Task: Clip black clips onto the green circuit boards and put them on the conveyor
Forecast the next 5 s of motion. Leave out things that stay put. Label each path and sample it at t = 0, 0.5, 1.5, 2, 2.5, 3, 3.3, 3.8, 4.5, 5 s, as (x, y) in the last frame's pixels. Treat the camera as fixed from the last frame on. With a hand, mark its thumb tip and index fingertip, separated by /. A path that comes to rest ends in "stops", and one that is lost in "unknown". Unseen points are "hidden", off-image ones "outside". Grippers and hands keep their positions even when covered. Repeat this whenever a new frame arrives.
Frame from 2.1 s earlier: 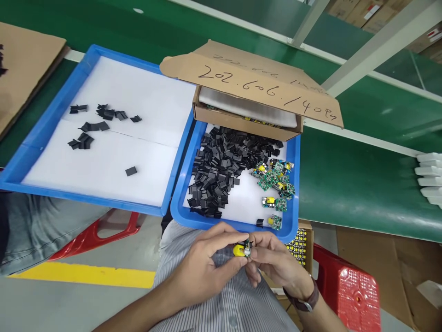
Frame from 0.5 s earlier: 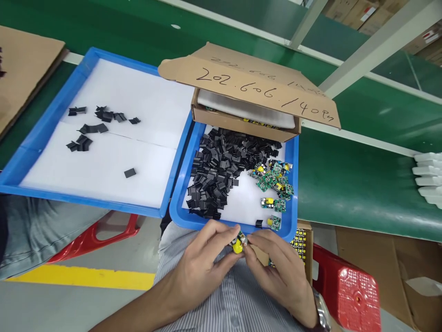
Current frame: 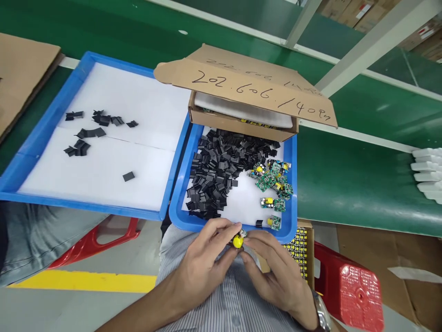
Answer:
green circuit board with yellow transformer: (239, 240) (238, 244) (235, 241) (226, 227) (230, 234) (231, 236) (238, 239) (238, 241) (240, 249) (241, 250)
black plastic clip: hidden hidden hidden (251, 234) (239, 233) (239, 234) (241, 234) (243, 235) (245, 241) (246, 246)
left hand: (231, 243)/(245, 226) (227, 246)/(244, 233) (233, 250)/(248, 232) (227, 237)/(227, 216) (230, 241)/(232, 228) (229, 241)/(240, 227) (234, 241)/(250, 225) (237, 246)/(246, 224) (238, 251)/(252, 239) (240, 254)/(251, 238)
right hand: (248, 258)/(243, 243) (244, 261)/(241, 248) (245, 239)/(241, 232) (251, 239)/(255, 236) (239, 238)/(243, 237) (239, 240)/(242, 239) (247, 239)/(247, 237) (245, 237)/(246, 241) (248, 245)/(246, 244) (248, 246)/(248, 245)

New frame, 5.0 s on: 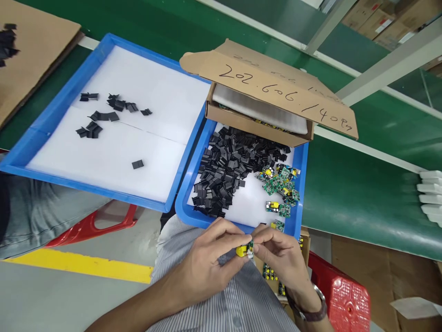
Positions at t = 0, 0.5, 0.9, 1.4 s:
left hand: (244, 254)/(258, 239) (243, 248)/(252, 230) (243, 249)/(254, 234) (242, 251)/(254, 237)
right hand: (252, 246)/(252, 246) (251, 242)/(248, 231) (250, 239)/(250, 241) (249, 244)/(248, 243)

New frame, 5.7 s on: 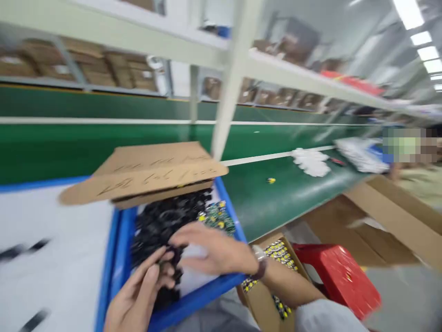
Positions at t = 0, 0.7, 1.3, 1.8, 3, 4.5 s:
green circuit board with yellow transformer: (163, 266) (120, 321) (160, 296) (172, 284) (185, 290) (188, 295)
black plastic clip: hidden (184, 251) (177, 276) (198, 274) (190, 284) (194, 291)
left hand: (147, 279)/(152, 262) (135, 305)/(149, 291) (179, 280)/(185, 287) (163, 286)/(176, 263) (187, 305)/(186, 278) (190, 314)/(185, 289)
right hand: (181, 262)/(173, 250) (188, 251)/(185, 255) (189, 283)/(177, 285) (203, 273)/(201, 272) (196, 285)/(189, 283) (198, 295)/(195, 294)

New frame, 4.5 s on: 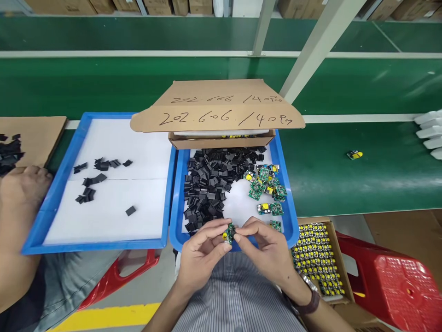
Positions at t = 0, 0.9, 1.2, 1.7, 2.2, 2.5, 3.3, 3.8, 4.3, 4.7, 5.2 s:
green circuit board with yellow transformer: (229, 233) (230, 239) (231, 238) (225, 240) (229, 241) (227, 243) (233, 228) (236, 221) (342, 157) stops
green circuit board with yellow transformer: (264, 208) (264, 208) (264, 208) (264, 208) (264, 208) (264, 208) (264, 208) (264, 208) (264, 208) (247, 218) (220, 234)
black plastic clip: (234, 232) (235, 237) (235, 233) (229, 237) (231, 236) (225, 240) hidden hidden hidden hidden hidden
left hand: (228, 247)/(227, 229) (231, 248)/(234, 229) (227, 245)/(231, 228) (223, 246)/(226, 231) (228, 248)/(227, 232) (227, 248)/(227, 234) (251, 224)/(253, 203) (219, 217)/(221, 199) (241, 223)/(245, 210) (258, 215)/(266, 207) (221, 236)/(226, 225)
right hand: (237, 237)/(236, 236) (236, 237)/(233, 234) (238, 248)/(236, 231) (234, 248)/(227, 239) (235, 251)/(230, 240) (234, 255)/(226, 246) (313, 180)/(307, 181) (236, 232)/(230, 218) (348, 149)/(347, 147) (300, 166)/(298, 159) (225, 193)/(226, 192)

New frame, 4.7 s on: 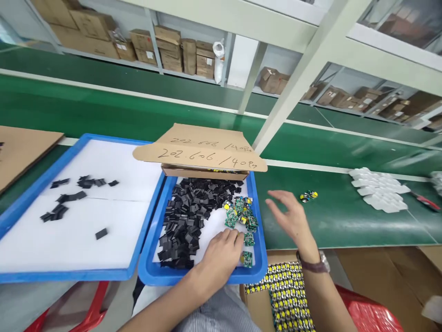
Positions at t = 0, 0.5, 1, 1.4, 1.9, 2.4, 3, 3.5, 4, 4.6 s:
green circuit board with yellow transformer: (222, 248) (196, 261) (188, 267) (183, 261) (190, 262) (178, 262) (166, 251) (179, 254) (187, 260) (197, 250)
black plastic clip: hidden hidden hidden hidden hidden hidden (200, 227) (199, 248) (207, 253) (215, 253)
left hand: (234, 247)/(242, 239) (196, 266)/(202, 254) (190, 275)/(195, 260) (185, 270)/(187, 255) (190, 273)/(194, 254) (180, 272)/(182, 255) (168, 258)/(177, 240) (193, 246)/(199, 252) (201, 253)/(207, 259) (200, 261)/(203, 239)
right hand: (269, 202)/(268, 195) (206, 221)/(207, 221) (218, 226)/(214, 222) (234, 258)/(236, 263) (230, 248)/(225, 253) (206, 226)/(205, 229) (203, 229)/(199, 230) (202, 257)/(201, 242) (208, 258)/(206, 251) (218, 256)/(216, 250)

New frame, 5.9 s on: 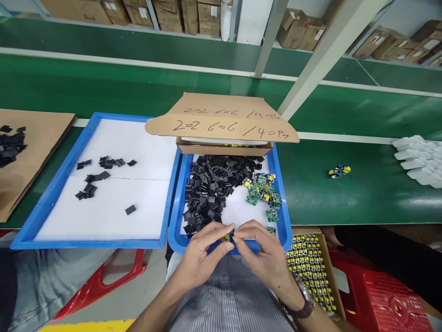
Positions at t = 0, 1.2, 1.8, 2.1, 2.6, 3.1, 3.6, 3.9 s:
green circuit board with yellow transformer: (229, 237) (235, 241) (236, 245) (228, 240) (241, 235) (335, 177) (340, 179) (340, 179)
black plastic clip: (233, 236) (237, 239) (240, 240) (233, 234) (242, 230) hidden hidden hidden
left hand: (230, 245)/(237, 226) (236, 250)/(239, 234) (236, 251)/(242, 235) (232, 245)/(234, 230) (237, 240)/(242, 222) (237, 231)/(240, 215) (245, 200)/(254, 180) (237, 205)/(246, 196)
right hand: (238, 238)/(233, 239) (239, 239)/(238, 241) (243, 239)/(241, 239) (240, 246)/(236, 235) (243, 237)/(245, 229) (341, 171)/(339, 172) (258, 201)/(251, 188) (255, 196)/(248, 189)

